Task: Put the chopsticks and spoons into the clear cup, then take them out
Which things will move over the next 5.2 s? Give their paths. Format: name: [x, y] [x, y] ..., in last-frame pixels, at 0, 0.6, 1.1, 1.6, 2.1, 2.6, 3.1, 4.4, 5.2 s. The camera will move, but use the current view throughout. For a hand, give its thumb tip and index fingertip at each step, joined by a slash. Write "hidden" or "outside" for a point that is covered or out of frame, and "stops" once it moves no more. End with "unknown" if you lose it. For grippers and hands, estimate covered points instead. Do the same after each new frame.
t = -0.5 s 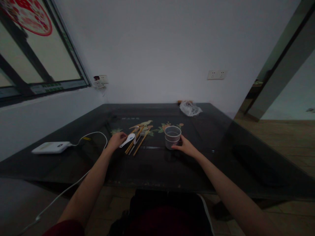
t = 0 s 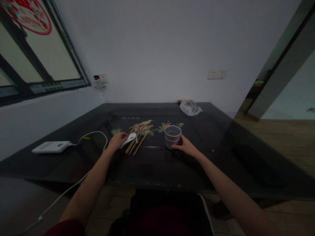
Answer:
clear plastic cup: [173, 137] [173, 137] [173, 137] [173, 137] [171, 137] [140, 119] [119, 125] [120, 127] hidden
left hand: [127, 137]/[128, 137] [127, 137]/[128, 136] [127, 135]/[127, 135] [170, 142]/[168, 131] [174, 147]/[169, 133] [145, 127]/[139, 117] [124, 129]/[117, 124] [125, 131]/[118, 126] unknown
right hand: [172, 147]/[174, 134] [172, 147]/[173, 134] [172, 147]/[173, 134] [172, 147]/[173, 133] [171, 150]/[171, 134] [172, 145]/[172, 135] [173, 144]/[171, 143] stops

